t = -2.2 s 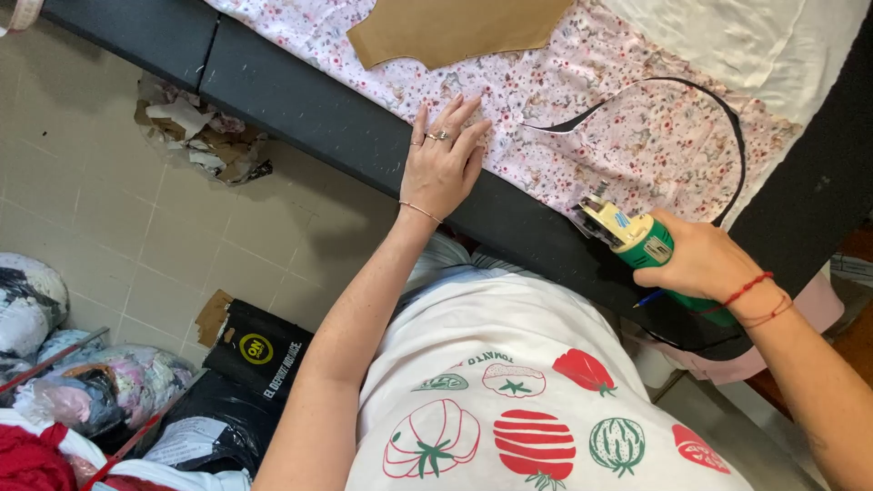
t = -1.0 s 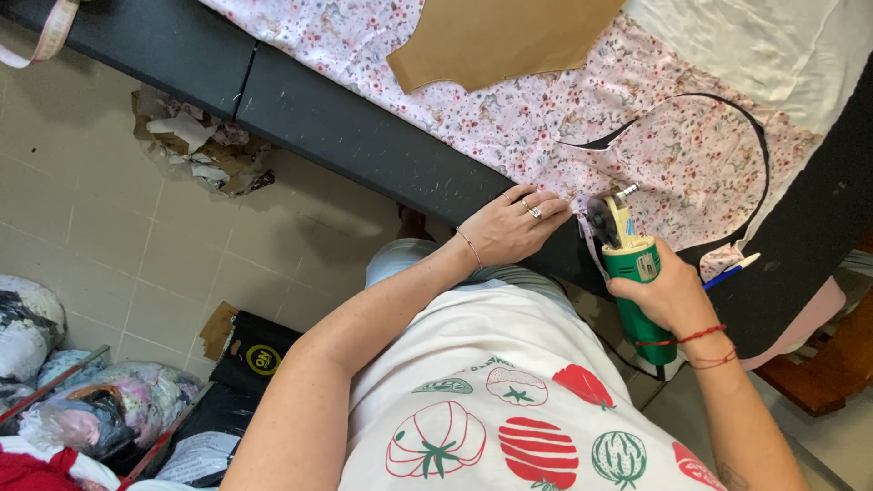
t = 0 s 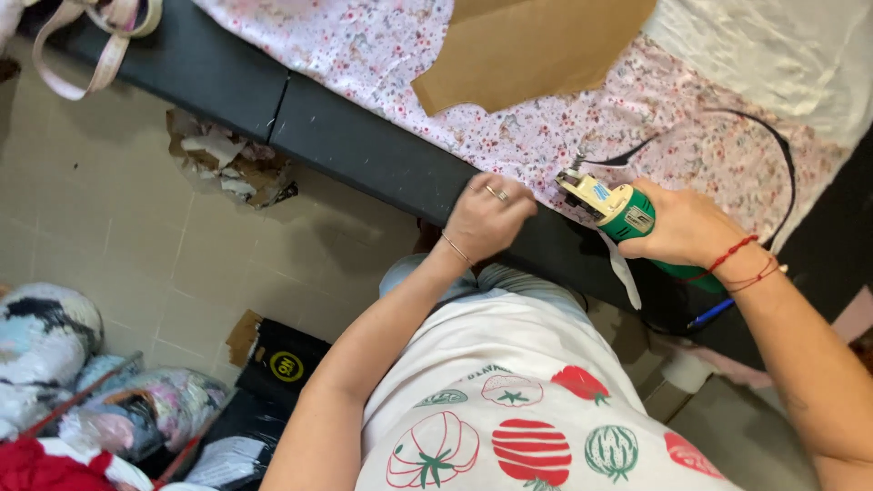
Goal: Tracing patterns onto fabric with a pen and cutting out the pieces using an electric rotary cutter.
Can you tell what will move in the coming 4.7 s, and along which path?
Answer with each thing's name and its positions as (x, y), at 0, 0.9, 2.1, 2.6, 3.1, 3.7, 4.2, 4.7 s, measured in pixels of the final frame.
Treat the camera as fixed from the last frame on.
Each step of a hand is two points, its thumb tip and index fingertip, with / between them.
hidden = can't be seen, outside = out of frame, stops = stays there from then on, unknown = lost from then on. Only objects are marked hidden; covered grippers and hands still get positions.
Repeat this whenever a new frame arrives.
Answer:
green electric rotary cutter: (625, 215) (579, 244) (812, 308) hidden hidden hidden hidden hidden
rounded floral fabric cutout: (709, 170) (709, 170) (716, 210) (559, 134) (123, 64) outside outside outside
left hand: (526, 198)/(529, 210) (533, 186)/(537, 188) (679, 219)/(675, 214) (501, 164)/(489, 155) outside outside outside outside
right hand: (626, 252)/(622, 201) (544, 233)/(588, 230) (774, 307)/(847, 332) (615, 114)/(629, 76) (106, 73)/outside outside outside outside

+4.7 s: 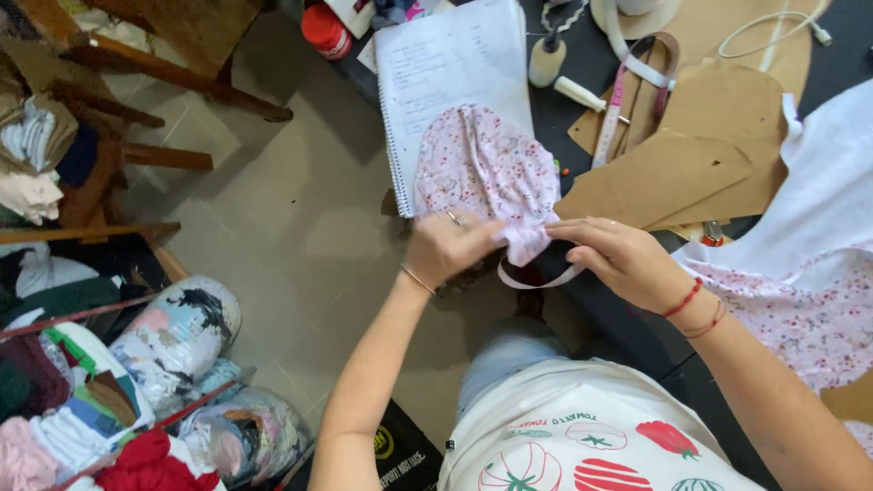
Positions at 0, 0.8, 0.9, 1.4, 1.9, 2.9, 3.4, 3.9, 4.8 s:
rounded brown paper pattern: (851, 402) outside outside outside outside hidden hidden hidden hidden
narrow brown paper pattern: (652, 181) (652, 181) (652, 181) (652, 181) (652, 181) (652, 181) (652, 181) (700, 150) outside
left hand: (501, 234)/(500, 224) (791, 363)/(844, 368) (795, 389)/(843, 400) outside outside outside (705, 287)/(736, 273) (661, 218)/(659, 165) (701, 167)/(663, 107)
right hand: (562, 254)/(546, 230) (855, 414)/outside outside outside outside outside unknown

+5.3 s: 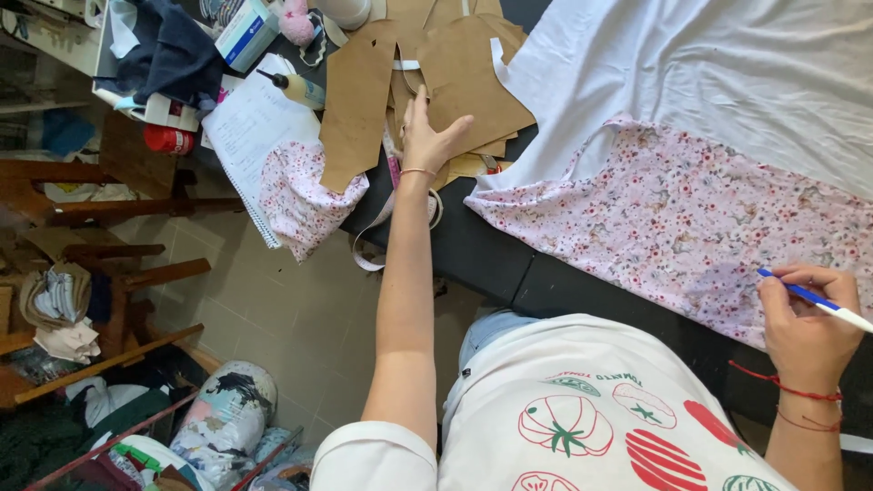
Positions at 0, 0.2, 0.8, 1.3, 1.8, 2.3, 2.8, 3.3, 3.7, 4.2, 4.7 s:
blue and white pen: (814, 299) (814, 299) (810, 300) (811, 301) (802, 293) (804, 299) (808, 298) (808, 299) (811, 302) (870, 335) (764, 354)
large creased brown paper pattern: hidden hidden (539, 89) (393, 74) (489, 144) (489, 144) (489, 144) (424, 68) (421, 76) (579, 63) (724, 265)
wide tapered brown paper pattern: (471, 75) (491, 82) (537, 69) (364, 63) (461, 121) (471, 94) (451, 82) (436, 66) (425, 54) (409, 37) (409, 37)
left hand: (470, 117)/(422, 86) (467, 122)/(442, 84) (502, 145)/(511, 119) (371, 116)/(362, 113) (457, 169)/(458, 174) (417, 155)/(403, 178) (458, 178)/(463, 127) (379, 95)/(356, 76) (417, 149)/(375, 121) (445, 125)/(443, 114) (658, 232)/(639, 246)
right hand: (771, 275)/(790, 281) (769, 275)/(789, 279) (765, 279)/(779, 281) (764, 278)/(781, 282) (753, 272)/(771, 283) (756, 275)/(773, 280) (761, 274)/(779, 279) (770, 275)/(786, 278) (772, 278)/(788, 281) outside/(835, 306) (749, 326)/(786, 302)

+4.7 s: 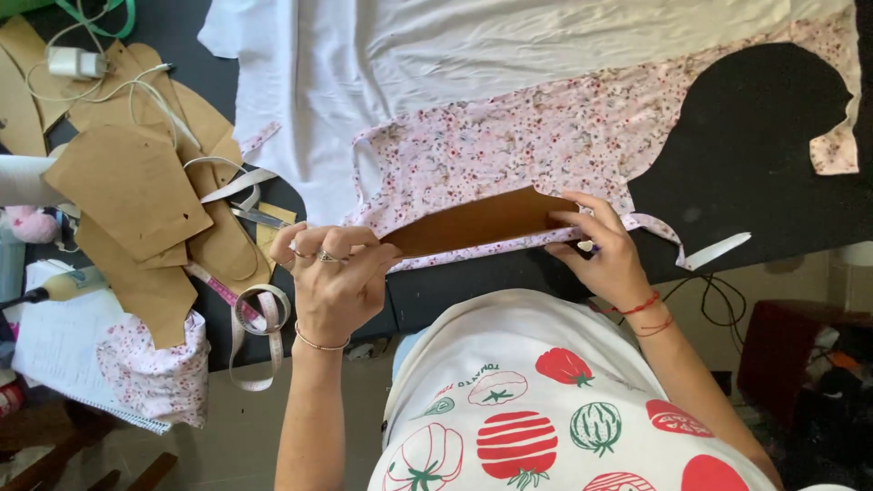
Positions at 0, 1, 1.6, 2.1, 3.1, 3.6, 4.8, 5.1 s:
blue and white pen: (588, 247) (618, 139) (618, 130) (623, 126) (630, 123) (403, 206) (377, 127) (381, 122)
large creased brown paper pattern: (477, 224) (506, 176) (498, 173) (496, 174) (495, 175) (489, 175) (475, 180) (475, 182)
left hand: (393, 246)/(393, 262) (407, 217)/(399, 191) (398, 212)/(401, 184) (483, 208)/(467, 166) (493, 218)/(465, 172) (478, 233)/(479, 225) (471, 226)/(460, 192) (470, 226)/(460, 194)
right hand: (545, 246)/(550, 213) (599, 146)/(619, 151) (599, 147)/(614, 134) (605, 147)/(613, 135) (618, 142)/(618, 129) (389, 226)/(386, 219) (366, 149)/(370, 145) (367, 140)/(371, 136)

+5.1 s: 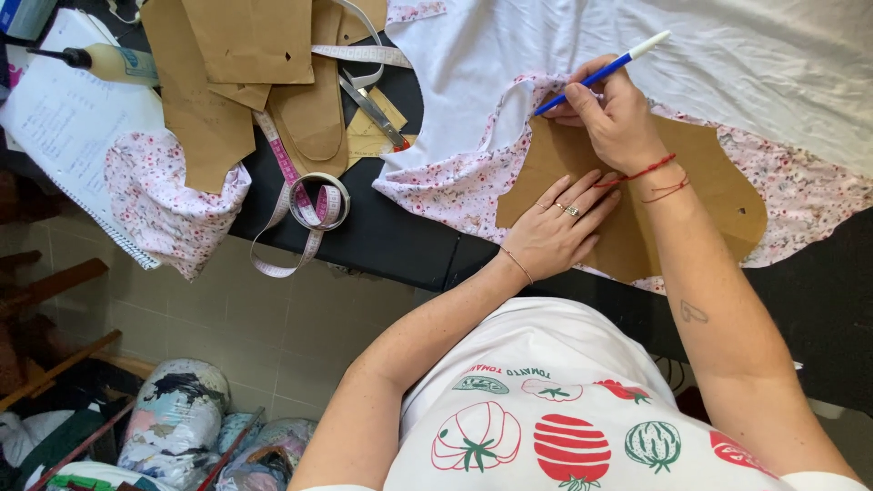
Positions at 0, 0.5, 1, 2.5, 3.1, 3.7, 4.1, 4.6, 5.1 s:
blue and white pen: (600, 74) (639, 99) (706, 101) (814, 281) (697, 327) (623, 269) (610, 257) (697, 287) (564, 237)
large creased brown paper pattern: (634, 191) (631, 189) (627, 188) (584, 177) (592, 171) (630, 171) (628, 167) (627, 172) (635, 171)
left hand: (597, 232)/(618, 196) (599, 227)/(623, 194) (600, 234)/(628, 193) (692, 242)/(712, 245) (694, 255)/(738, 256) (522, 229)/(532, 222) (548, 244)/(534, 227) (531, 223)/(532, 221) (503, 210)/(517, 212)
right hand: (570, 85)/(574, 82) (610, 96)/(610, 93) (681, 94)/(680, 90) (808, 264)/(808, 256) (682, 311)/(695, 305) (599, 266)/(597, 256) (586, 258)/(582, 250) (658, 279)/(657, 270) (546, 238)/(541, 228)

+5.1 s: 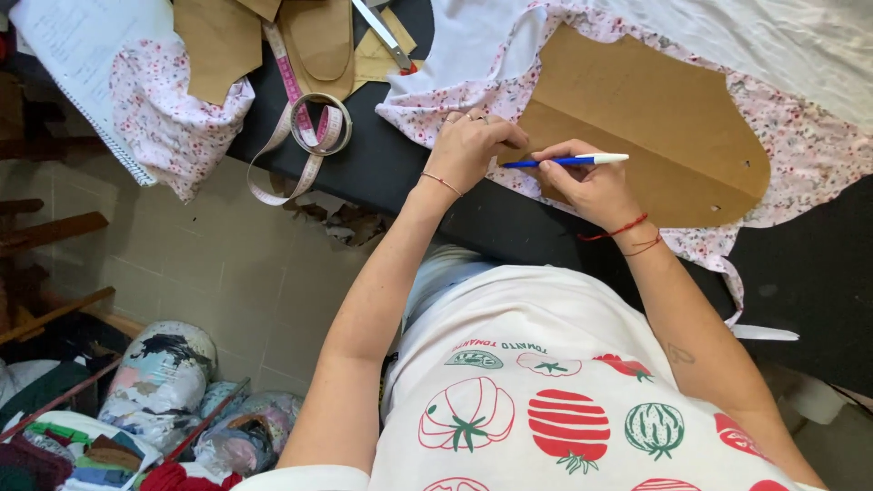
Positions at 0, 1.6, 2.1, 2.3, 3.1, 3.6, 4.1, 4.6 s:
green electric rotary cutter: hidden outside (624, 329) (602, 307) (629, 258) (677, 258) (746, 266) (797, 252)
blue and white pen: (563, 161) (754, 259) stops
large creased brown paper pattern: (641, 130) outside stops
left hand: (505, 143)/(518, 144) (864, 176)/outside (632, 206)/(648, 207) (618, 210)/(632, 215) (614, 203)/(629, 207) (614, 200)/(631, 204) (624, 207)/(634, 210) (704, 197)/(701, 191)
right hand: (545, 161)/(541, 151) outside (608, 318)/(635, 328) (577, 285)/(613, 309) (648, 217)/(645, 262) (695, 227)/(689, 251) (744, 239)/(747, 250) (784, 231)/(797, 241)

